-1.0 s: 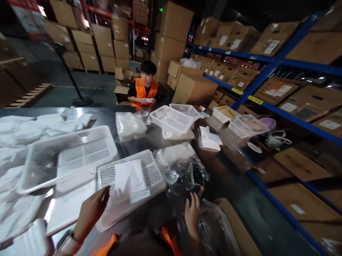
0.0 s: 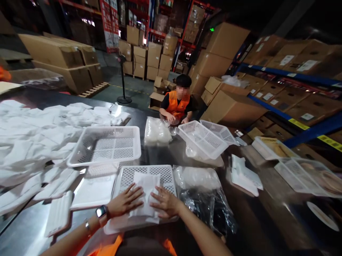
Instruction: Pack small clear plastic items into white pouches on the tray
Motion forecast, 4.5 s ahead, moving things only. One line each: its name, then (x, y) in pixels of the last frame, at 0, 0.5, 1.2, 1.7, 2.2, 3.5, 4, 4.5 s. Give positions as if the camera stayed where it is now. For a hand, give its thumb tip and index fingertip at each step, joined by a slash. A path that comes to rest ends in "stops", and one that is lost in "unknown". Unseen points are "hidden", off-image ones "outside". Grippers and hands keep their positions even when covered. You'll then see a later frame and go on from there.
white pouch: (146, 194) (144, 191) (146, 186) (147, 187) (147, 187) (71, 145) hidden hidden
white pouch: hidden hidden hidden hidden hidden (98, 192) (95, 190) (120, 178)
left hand: (132, 203)/(144, 203) (131, 209)/(141, 209) (132, 183)/(132, 190) (134, 183)/(135, 189) (134, 184)/(132, 191) (92, 167)/(92, 160) (96, 191)/(99, 192) (112, 174)/(113, 171)
right hand: (158, 216)/(148, 205) (155, 208)/(149, 207) (160, 183)/(157, 188) (163, 183)/(160, 181) (162, 183)/(160, 183) (152, 201)/(147, 198) unknown

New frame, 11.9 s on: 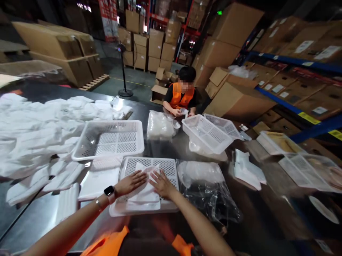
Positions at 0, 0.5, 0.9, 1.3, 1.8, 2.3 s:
white pouch: (145, 185) (145, 187) (145, 184) (149, 175) (148, 176) (147, 177)
left hand: (138, 185)/(148, 183) (132, 193)/(145, 194) (131, 194)/(143, 191) (136, 173)/(137, 181) (137, 174)/(137, 181) (135, 178)/(134, 182)
right hand: (153, 192)/(147, 182) (153, 204)/(144, 199) (155, 197)/(150, 189) (162, 174)/(159, 183) (163, 175)/(160, 181) unknown

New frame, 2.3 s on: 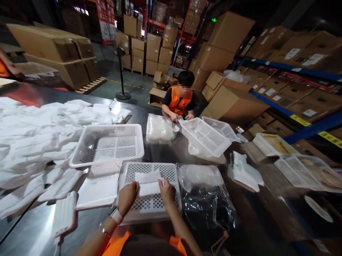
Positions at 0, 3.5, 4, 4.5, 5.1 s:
white pouch: hidden (98, 190) (97, 192) (105, 191) (105, 191)
left hand: (135, 183)/(134, 188) (102, 207)/(111, 197) (104, 193)/(109, 187) (141, 191)/(140, 180) (141, 191)/(140, 180)

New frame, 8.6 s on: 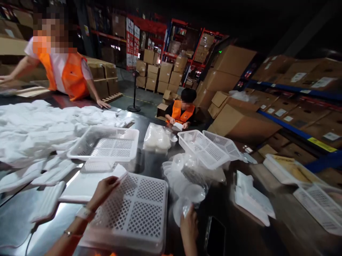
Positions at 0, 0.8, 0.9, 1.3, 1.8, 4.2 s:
white pouch: (110, 178) (133, 192) (129, 192) (129, 199) (131, 197) (145, 207)
small clear oval plastic item: (182, 211) (183, 213) (183, 213) (183, 214) (182, 207) (151, 221)
left hand: (120, 182)/(120, 183) (140, 207)/(145, 204) unknown
right hand: (184, 212)/(190, 204) (153, 214)/(145, 212) (164, 212)/(159, 208) (189, 216)/(182, 210) (183, 215)/(177, 213) unknown

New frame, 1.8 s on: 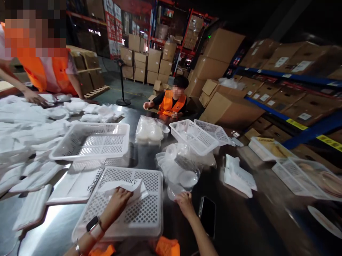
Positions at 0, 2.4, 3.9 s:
white pouch: (126, 190) (140, 197) (142, 192)
small clear oval plastic item: (177, 192) (147, 209) hidden
left hand: (127, 198)/(134, 197) (136, 216)/(147, 194) (127, 220)/(122, 217)

